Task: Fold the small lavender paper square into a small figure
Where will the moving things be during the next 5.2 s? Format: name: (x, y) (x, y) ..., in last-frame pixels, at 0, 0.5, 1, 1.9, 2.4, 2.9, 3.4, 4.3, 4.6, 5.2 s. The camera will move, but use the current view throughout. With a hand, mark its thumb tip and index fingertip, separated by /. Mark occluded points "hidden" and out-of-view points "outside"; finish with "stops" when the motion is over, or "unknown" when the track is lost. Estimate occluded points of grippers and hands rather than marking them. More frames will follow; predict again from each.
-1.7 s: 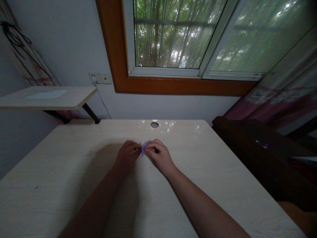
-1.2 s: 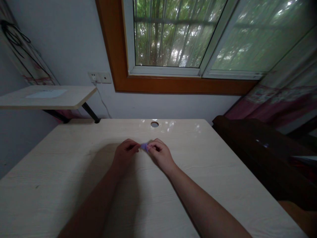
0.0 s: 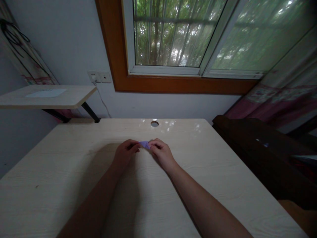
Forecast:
left hand: (140, 145)/(139, 145) (139, 144)/(138, 146) (139, 144)/(138, 146) (142, 146)/(141, 148) (143, 148)/(142, 151) (143, 148)/(141, 152) (143, 148)/(142, 151) (143, 150)/(142, 152) (143, 149)/(141, 151) (141, 147)/(141, 149)

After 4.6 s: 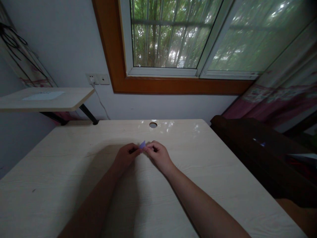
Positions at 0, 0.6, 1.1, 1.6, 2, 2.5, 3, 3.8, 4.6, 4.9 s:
left hand: (141, 151)/(140, 153) (140, 148)/(140, 151) (135, 143)/(135, 144) (139, 147)/(136, 139) (139, 146)/(137, 145) (141, 149)/(140, 146) (139, 147)/(138, 145) (138, 145)/(136, 144) (140, 150)/(139, 145) (140, 150)/(139, 145)
right hand: (145, 148)/(146, 150) (147, 145)/(146, 145) (145, 150)/(143, 153) (146, 148)/(143, 152) (144, 150)/(141, 155) (144, 150)/(141, 155) (142, 153)/(140, 158) (144, 150)/(142, 145) (144, 150)/(142, 149) (142, 152)/(141, 151)

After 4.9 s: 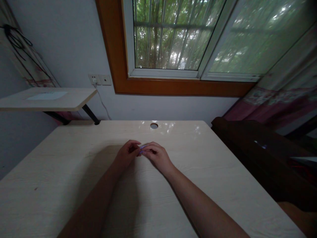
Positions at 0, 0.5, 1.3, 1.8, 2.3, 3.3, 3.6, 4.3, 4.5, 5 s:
right hand: (143, 152)/(142, 152) (145, 150)/(144, 149) (147, 148)/(146, 149) (146, 149)/(145, 149) (146, 149)/(145, 149) (147, 149)/(146, 148) (146, 149)/(146, 148) (146, 149)/(148, 144) (146, 149)/(149, 145) (147, 149)/(150, 146)

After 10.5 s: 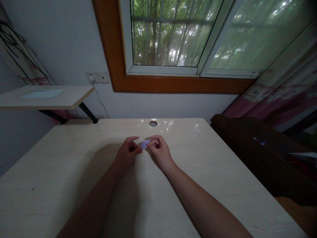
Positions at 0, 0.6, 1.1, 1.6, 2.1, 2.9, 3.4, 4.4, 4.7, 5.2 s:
left hand: (142, 148)/(138, 139) (139, 147)/(137, 139) (142, 149)/(142, 151) (139, 145)/(138, 148) (139, 145)/(139, 148) (140, 146)/(139, 148) (141, 147)/(138, 146) (143, 151)/(144, 155) (140, 147)/(142, 153) (138, 146)/(138, 150)
right hand: (148, 144)/(151, 139) (152, 141)/(155, 134) (147, 145)/(150, 135) (145, 149)/(142, 144) (144, 149)/(144, 147) (144, 147)/(145, 148) (145, 146)/(145, 144) (147, 145)/(150, 138) (146, 146)/(149, 139) (145, 146)/(147, 144)

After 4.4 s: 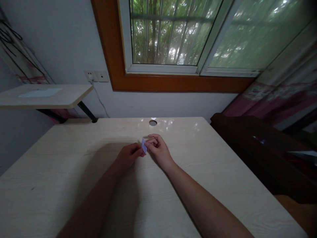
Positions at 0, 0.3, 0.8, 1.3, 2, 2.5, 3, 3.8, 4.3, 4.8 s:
left hand: (143, 150)/(144, 154) (140, 146)/(142, 152) (138, 145)/(138, 149) (138, 145)/(139, 143) (141, 149)/(141, 144) (141, 148)/(140, 144) (138, 145)/(140, 145) (141, 147)/(141, 145) (139, 145)/(140, 144) (142, 148)/(140, 145)
right hand: (147, 144)/(149, 137) (145, 145)/(149, 138) (145, 145)/(147, 143) (144, 148)/(143, 146) (146, 146)/(145, 144) (145, 147)/(144, 146) (143, 148)/(142, 147) (144, 147)/(142, 146) (144, 147)/(141, 147) (145, 146)/(146, 145)

